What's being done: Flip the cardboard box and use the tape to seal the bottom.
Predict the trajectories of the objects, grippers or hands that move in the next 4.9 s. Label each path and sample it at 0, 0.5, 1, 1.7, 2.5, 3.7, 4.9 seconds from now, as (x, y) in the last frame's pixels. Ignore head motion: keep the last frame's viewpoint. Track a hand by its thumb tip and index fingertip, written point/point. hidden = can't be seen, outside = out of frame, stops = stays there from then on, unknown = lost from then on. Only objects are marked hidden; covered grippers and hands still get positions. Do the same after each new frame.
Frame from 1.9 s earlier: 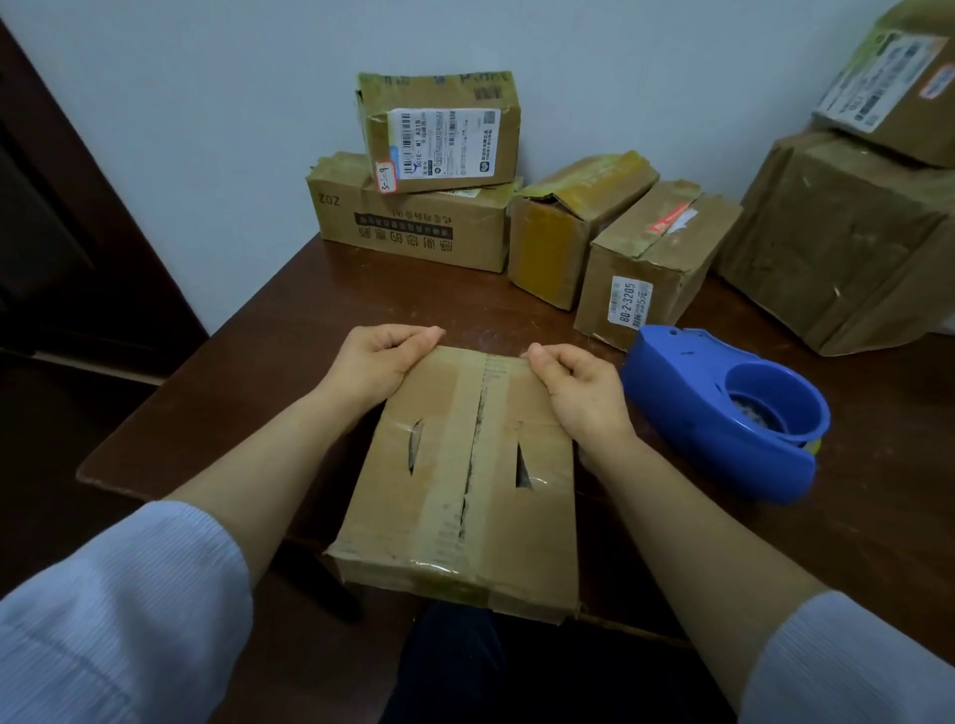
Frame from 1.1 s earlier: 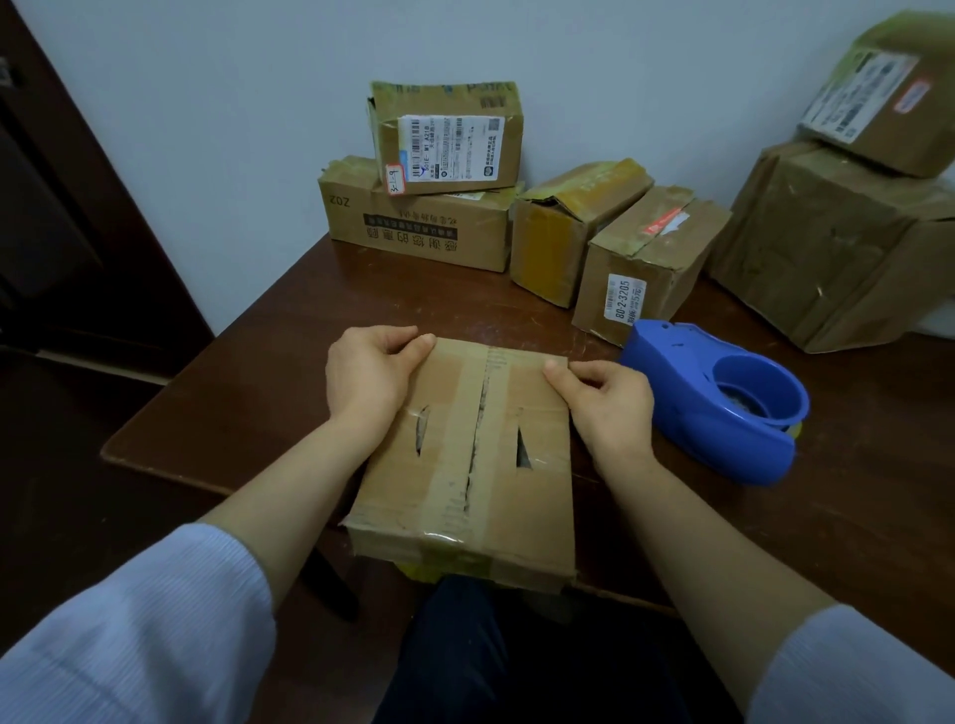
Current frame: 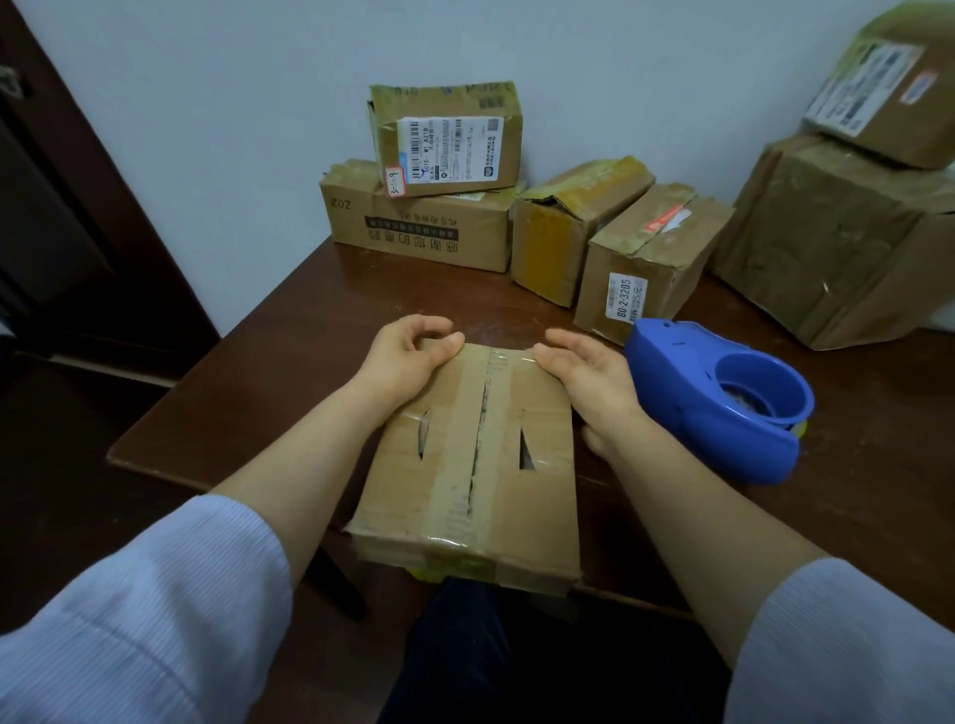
flat cardboard box with two slits: (475, 463) (474, 464) (458, 392) (446, 412) (461, 436) stops
blue tape dispenser: (718, 399) (718, 399) (718, 399) (701, 393) (703, 374) (692, 423) (663, 436)
left hand: (463, 335)/(459, 327) (499, 340)/(499, 341) (392, 323)/(368, 347) (550, 455)/(482, 365) (562, 249)/(608, 322) (486, 265)/(472, 287) (490, 301)/(469, 323)
right hand: (535, 349)/(544, 330) (506, 341)/(509, 344) (503, 413)/(534, 329) (657, 392)/(719, 335) (727, 456)/(706, 403) (683, 398)/(694, 442) (640, 411)/(654, 446)

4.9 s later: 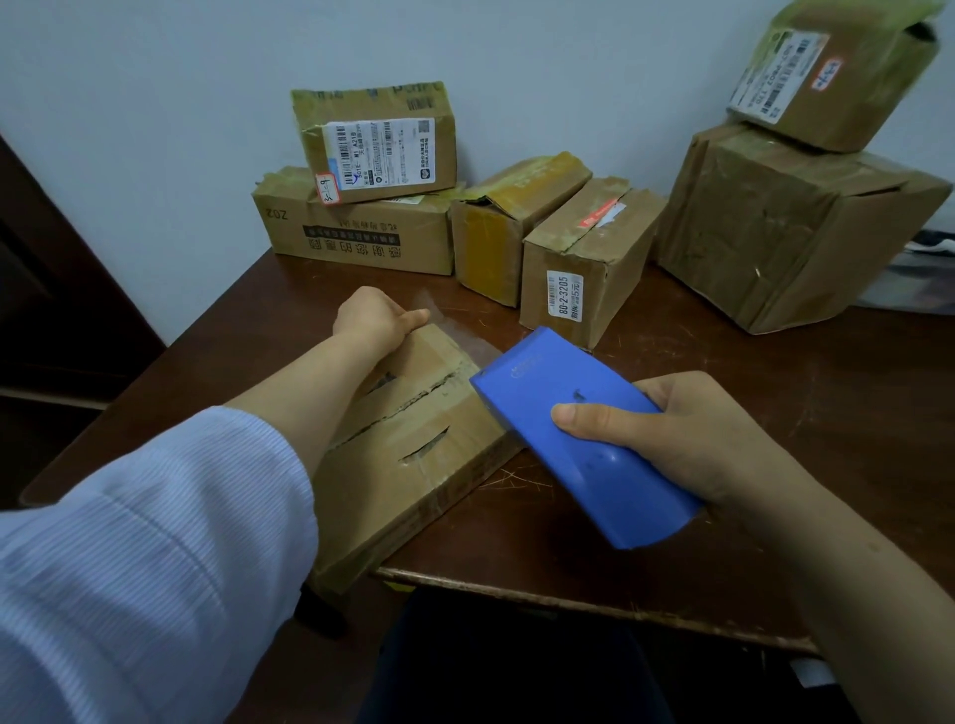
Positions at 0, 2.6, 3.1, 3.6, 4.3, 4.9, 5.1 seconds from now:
flat cardboard box with two slits: (400, 440) (372, 427) (373, 425) (374, 423) (408, 455) (416, 452) (422, 455)
blue tape dispenser: (588, 436) hidden hidden (662, 390) (654, 403) stops
left hand: (430, 306)/(412, 329) (483, 349)/(418, 296) unknown

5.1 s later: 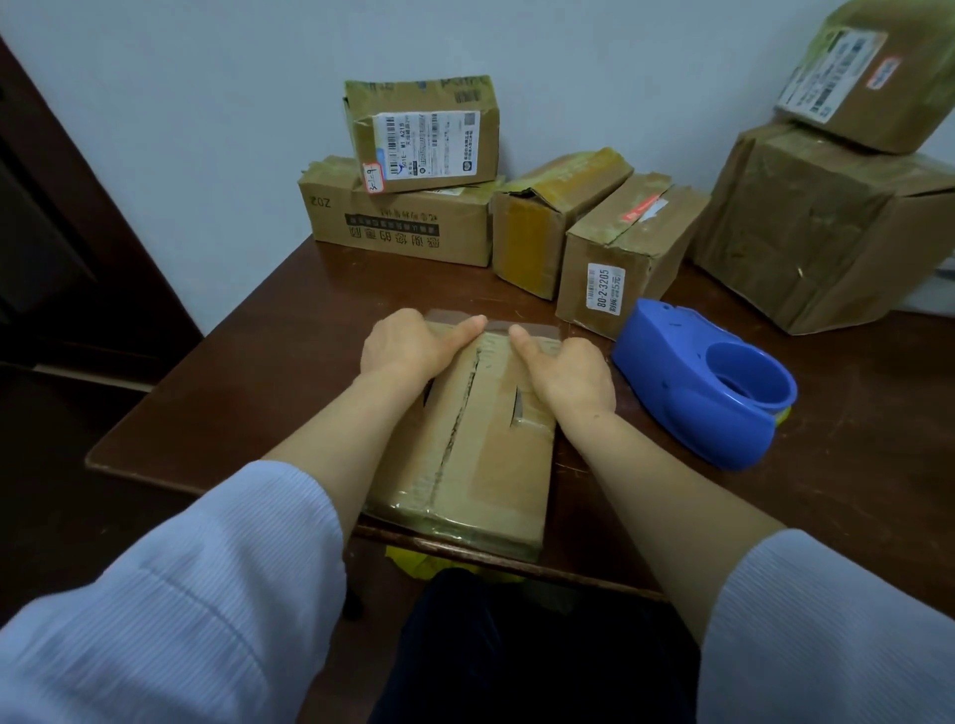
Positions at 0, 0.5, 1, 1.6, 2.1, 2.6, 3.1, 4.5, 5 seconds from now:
flat cardboard box with two slits: (463, 437) (461, 435) (475, 307) (457, 330) stops
left hand: (481, 313)/(423, 341) (451, 306)/(414, 344) (415, 173)/(403, 163) (377, 230)/(358, 222) (376, 215)/(377, 192) (411, 167)/(383, 207) (407, 189)/(361, 204) (413, 202)/(377, 128) (396, 250)/(406, 200)
right hand: (514, 323)/(546, 355) (523, 322)/(542, 362) (535, 201)/(562, 177) (508, 224)/(542, 237) (498, 212)/(553, 160) (491, 141)/(501, 205) (460, 196)/(502, 206) (499, 184)/(510, 142) (519, 258)/(491, 219)

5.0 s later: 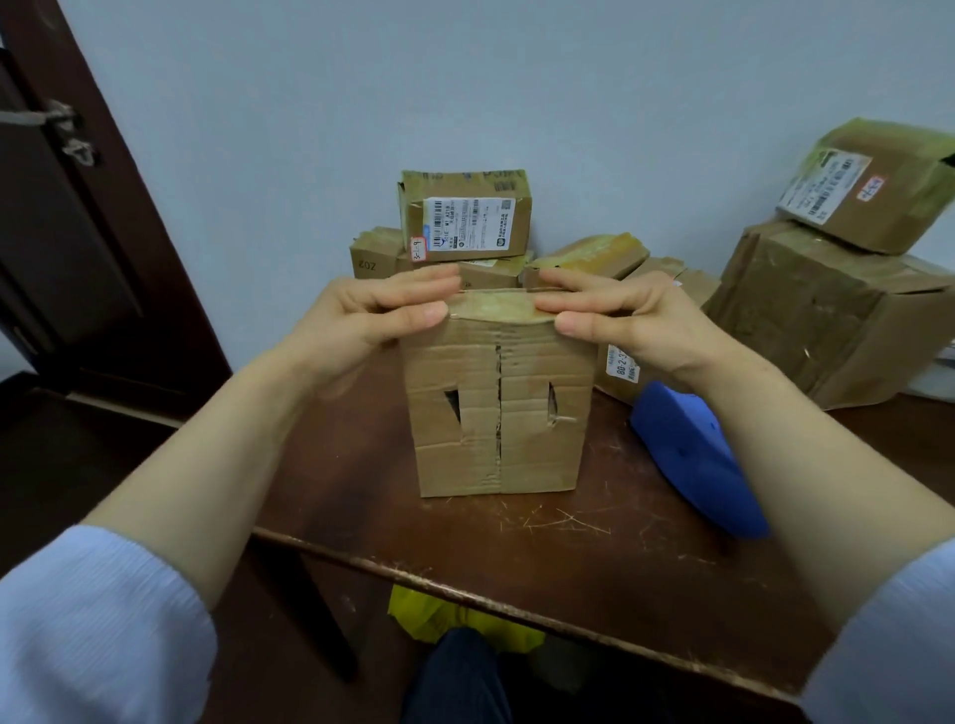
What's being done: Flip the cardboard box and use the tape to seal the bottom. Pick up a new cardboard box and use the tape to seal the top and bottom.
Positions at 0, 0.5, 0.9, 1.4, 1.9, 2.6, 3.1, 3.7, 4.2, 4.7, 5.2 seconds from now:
flat cardboard box with two slits: (498, 394) (496, 390) (481, 396) (431, 383) (386, 404) (373, 379) stops
blue tape dispenser: (701, 455) (701, 455) (701, 455) (701, 455) (701, 455) (701, 455) (701, 455) (701, 455) (701, 455) (701, 455) (748, 450)
small cardboard box with white label and blue lettering: (464, 215) (464, 215) (464, 215) (464, 215) (464, 215) (464, 215) (467, 211) (459, 209) (537, 416) (587, 468) (592, 457)
left hand: (453, 321)/(463, 281) (428, 275)/(385, 237) (371, 257)/(409, 281) (398, 369)/(395, 373) (407, 374)/(383, 355) (431, 242)/(427, 228) (428, 200)/(432, 207) (394, 191)/(396, 212) (477, 395)/(455, 365) (547, 420)/(514, 338) (600, 482)/(615, 400)
right hand: (556, 333)/(533, 300) (566, 280)/(563, 253) (517, 388)/(534, 320) (490, 387)/(481, 362) (450, 391)/(454, 361) (508, 237)/(506, 221) (527, 217)/(526, 205) (530, 198)/(554, 205) (627, 428)/(632, 416) (730, 440)/(739, 407) (695, 465)/(734, 448)

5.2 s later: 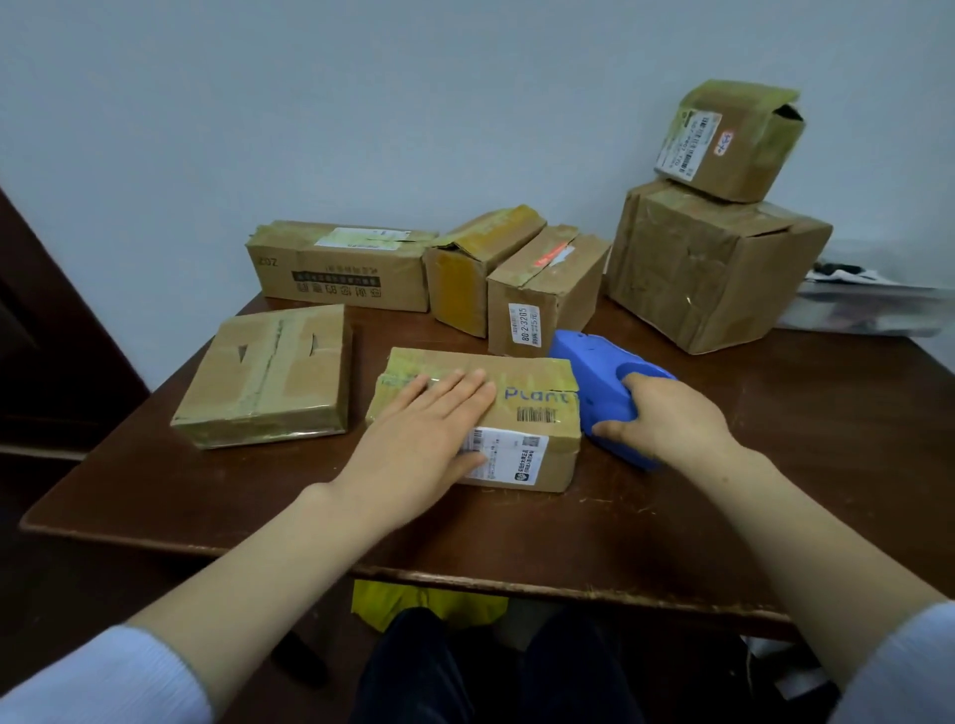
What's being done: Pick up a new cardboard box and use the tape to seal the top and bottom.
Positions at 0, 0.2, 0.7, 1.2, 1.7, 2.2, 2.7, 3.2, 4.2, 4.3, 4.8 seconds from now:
blue tape dispenser: (615, 391) (626, 391) (690, 353) (663, 319) (591, 327) (657, 347) (656, 360) (661, 357) (654, 372) stops
left hand: (493, 441)/(500, 362) (498, 441)/(505, 363) (501, 370)/(501, 332) (537, 271)/(566, 350) (471, 284)/(481, 303) (342, 290)/(337, 308) (371, 325)/(350, 332) (364, 323)/(348, 334) (388, 363)/(388, 387) (393, 361)/(388, 384) (391, 362)/(361, 370)
right hand: (588, 415)/(623, 394) (611, 413)/(651, 412) (710, 298)/(693, 332) (681, 255)/(655, 287) (582, 257)/(598, 318) (614, 286)/(653, 338) (599, 309)/(661, 347) (603, 309)/(665, 341) (587, 330)/(657, 358) (591, 332)/(658, 363) (591, 326)/(663, 368)

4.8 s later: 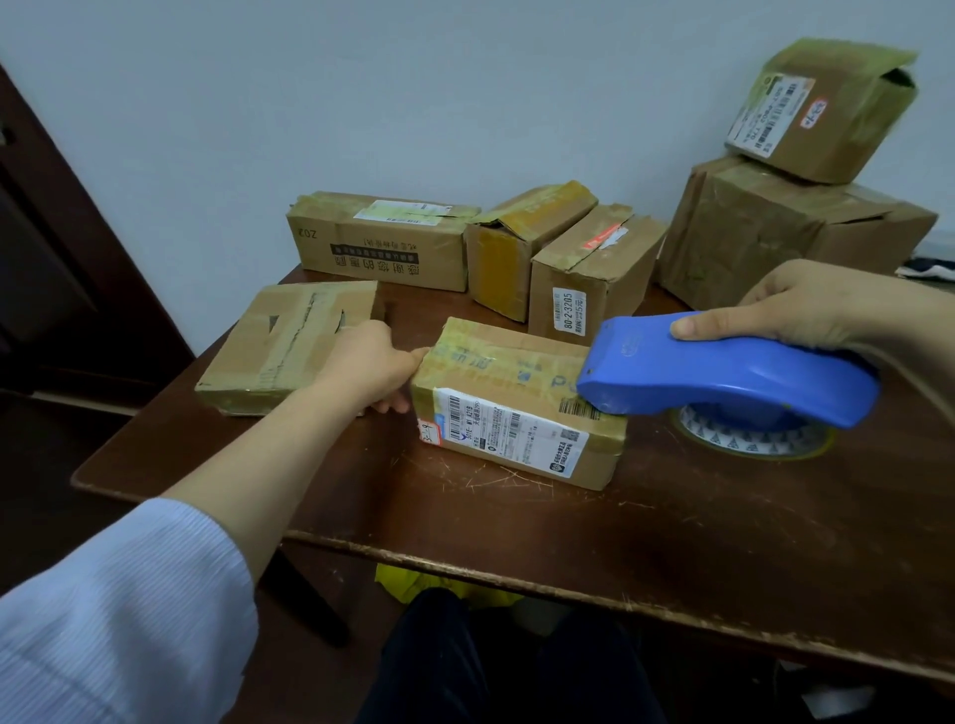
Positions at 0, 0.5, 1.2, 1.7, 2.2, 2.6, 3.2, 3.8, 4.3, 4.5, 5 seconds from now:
blue tape dispenser: (727, 381) (729, 398) (771, 438) (752, 453) (759, 422) (725, 383) (735, 396) stops
small cardboard box with white label and blue lettering: (518, 403) (527, 403) (545, 399) (550, 393) (533, 388) (533, 401) (534, 398) (530, 400) stops
left hand: (427, 345)/(397, 351) (470, 326)/(447, 380) (565, 348)/(525, 298) (612, 356)/(584, 314) (633, 404)/(605, 331) (649, 332)/(581, 305) (526, 335)/(464, 360) (530, 336)/(458, 355) (496, 349)/(461, 357) (453, 340)/(462, 371) (502, 331)/(497, 325)
right hand: (654, 321)/(728, 370) (704, 331)/(665, 316) (775, 508)/(707, 351) (718, 481)/(658, 389) (709, 447)/(686, 401) (685, 410)/(730, 321) (526, 337)/(619, 344) (529, 337)/(622, 355) (538, 358)/(604, 361) (609, 347)/(602, 360) (579, 334)/(610, 365)

